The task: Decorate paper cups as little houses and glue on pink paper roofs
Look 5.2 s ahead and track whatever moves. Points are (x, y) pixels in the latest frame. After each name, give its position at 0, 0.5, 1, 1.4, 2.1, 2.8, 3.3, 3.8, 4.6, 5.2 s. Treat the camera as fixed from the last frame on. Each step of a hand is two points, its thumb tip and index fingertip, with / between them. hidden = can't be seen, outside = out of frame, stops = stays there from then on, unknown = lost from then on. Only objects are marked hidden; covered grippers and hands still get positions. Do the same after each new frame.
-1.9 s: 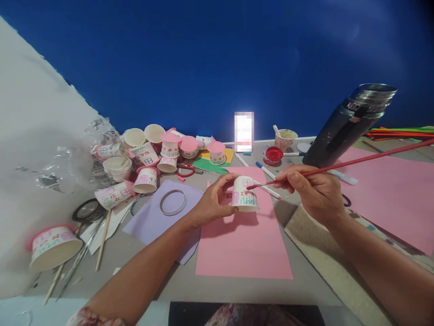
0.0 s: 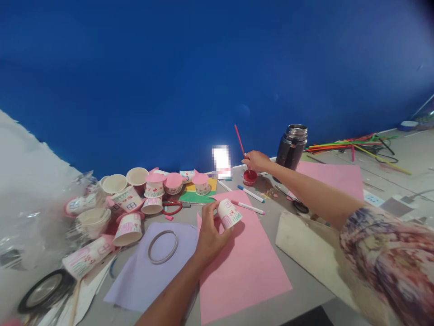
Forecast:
white paper cup with house drawings: (229, 214) (226, 211) (225, 211) (225, 211) (224, 212) (226, 212) (225, 212) (224, 209) (226, 208) (218, 208)
long red paintbrush: (242, 149) (236, 153) (236, 153) (236, 153) (214, 170) (236, 149) (239, 149) stops
left hand: (231, 226)/(222, 204) (230, 222)/(218, 202) (227, 221)/(216, 202) (228, 221)/(217, 203) (230, 218)/(216, 202) (232, 218)/(218, 202) (232, 218)/(218, 202) (228, 220)/(216, 201) (227, 222)/(217, 198) (208, 210)/(221, 200)
right hand: (244, 164)/(246, 159) (265, 187)/(265, 192) (259, 187)/(261, 183) (250, 183)/(256, 186) (229, 172)/(231, 166) (236, 165)/(238, 161) (240, 157)/(244, 158) (256, 184)/(260, 193) (257, 193)/(256, 197) (258, 193)/(256, 196)

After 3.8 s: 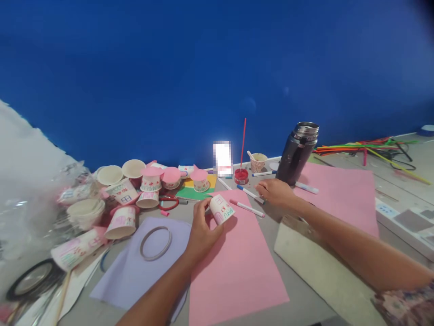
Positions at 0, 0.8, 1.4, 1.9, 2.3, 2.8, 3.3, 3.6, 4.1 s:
white paper cup with house drawings: (221, 209) (223, 208) (214, 208) (213, 207) (218, 207) (229, 221) (228, 218) (228, 218) (228, 210)
white marker with pink ends: (248, 207) (248, 207) (248, 207) (248, 207) (248, 207) (251, 195) (236, 232) (252, 182) (255, 191)
left hand: (225, 221)/(213, 200) (223, 224)/(214, 197) (204, 210)/(218, 199) (207, 210)/(214, 197) (218, 218)/(211, 195) (232, 232)/(225, 205) (224, 239)/(220, 250) (197, 242)/(198, 242) (231, 235)/(226, 203)
right hand: (257, 185)/(261, 195) (258, 194)/(256, 198) (258, 194)/(256, 197) (258, 194)/(256, 196) (252, 201)/(254, 201) (251, 200)/(254, 202) (245, 235)/(242, 230) (256, 189)/(253, 195) (256, 193)/(249, 188)

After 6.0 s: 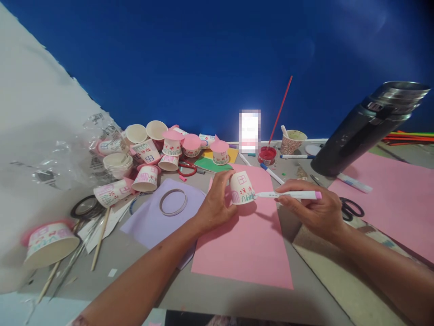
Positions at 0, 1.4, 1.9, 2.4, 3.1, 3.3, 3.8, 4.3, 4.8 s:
white paper cup with house drawings: (242, 187) (246, 188) (246, 188) (245, 187) (258, 196) (259, 194) (248, 193) stops
white marker with pink ends: (290, 195) (295, 193) (291, 195) (291, 193) (274, 183) (275, 184) (315, 191) (298, 207) (294, 208)
left hand: (233, 204)/(237, 173) (241, 204)/(238, 174) (242, 204)/(238, 173) (244, 205)/(237, 174) (257, 223)/(250, 179) (253, 225)/(247, 175) (240, 211)/(243, 176) stops
right hand: (280, 193)/(278, 197) (285, 191)/(281, 197) (284, 194)/(280, 199) (284, 191)/(282, 198) (265, 223)/(263, 173) (265, 219)/(262, 176) (298, 192)/(287, 190) (284, 212)/(276, 210) (279, 213)/(274, 214)

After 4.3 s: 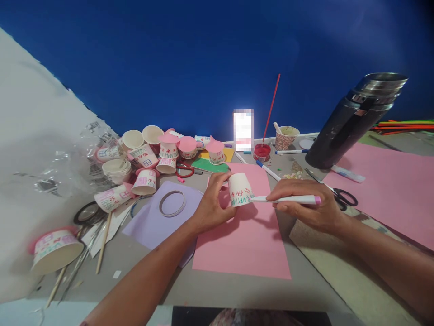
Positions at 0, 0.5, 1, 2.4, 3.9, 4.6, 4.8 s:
white marker with pink ends: (288, 199) (284, 200) (284, 199) (294, 191) (297, 184) (295, 187) (300, 178)
right hand: (275, 205)/(267, 204) (271, 206)/(267, 207) (270, 204)/(267, 206) (281, 192)/(276, 198) (284, 182)/(280, 193) (282, 184)/(278, 195) (290, 174)/(279, 184)

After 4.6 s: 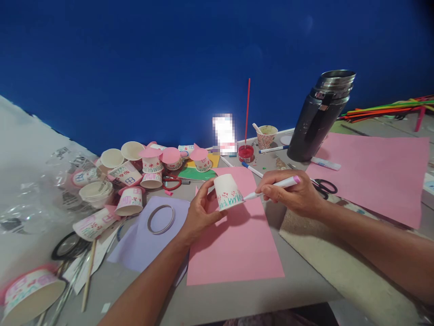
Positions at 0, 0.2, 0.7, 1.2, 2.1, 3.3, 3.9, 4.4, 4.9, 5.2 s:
white paper cup with house drawings: (228, 192) (229, 192) (234, 197) (236, 204) (229, 196) (229, 193) stops
white marker with pink ends: (273, 187) (276, 178) (254, 180) (252, 185) (268, 196) (271, 186) (272, 185) (269, 188) (272, 185) (273, 182)
left hand: (229, 210)/(219, 179) (229, 210)/(219, 178) (237, 222)/(228, 182) (237, 225)/(228, 184) (230, 216)/(222, 183) (230, 212)/(219, 182) stops
right hand: (260, 187)/(259, 197) (265, 176)/(259, 186) (248, 215)/(238, 176) (248, 221)/(237, 181) (257, 201)/(250, 204) (261, 190)/(256, 194) (261, 188)/(257, 194) (259, 192)/(254, 196) (261, 187)/(258, 194) (261, 185)/(258, 192)

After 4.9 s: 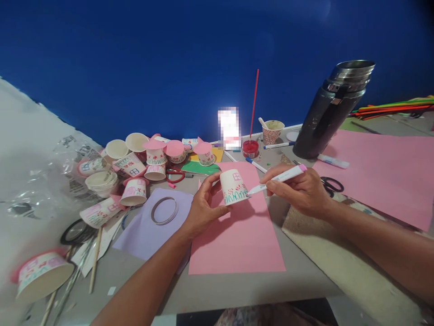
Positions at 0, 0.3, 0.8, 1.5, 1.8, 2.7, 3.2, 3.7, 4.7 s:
white paper cup with house drawings: (233, 187) (234, 186) (233, 186) (232, 185) (232, 184) (240, 188) (234, 188) (241, 201) (241, 201)
white marker with pink ends: (278, 179) (279, 176) (276, 179) (277, 176) (276, 171) (257, 174) (265, 164) (272, 166) (264, 198)
left hand: (234, 207)/(223, 174) (234, 206)/(223, 174) (234, 205)/(223, 173) (232, 204)/(219, 172) (232, 204)/(220, 172) (239, 218)/(224, 172) (234, 206)/(225, 174) (210, 186)/(210, 177) (242, 224)/(240, 216)
right hand: (266, 182)/(263, 188) (266, 179)/(263, 187) (265, 181)/(263, 188) (265, 178)/(263, 187) (263, 180)/(256, 166) (253, 201)/(245, 171) (255, 194)/(253, 160) (263, 169)/(257, 161) (259, 203)/(256, 203)

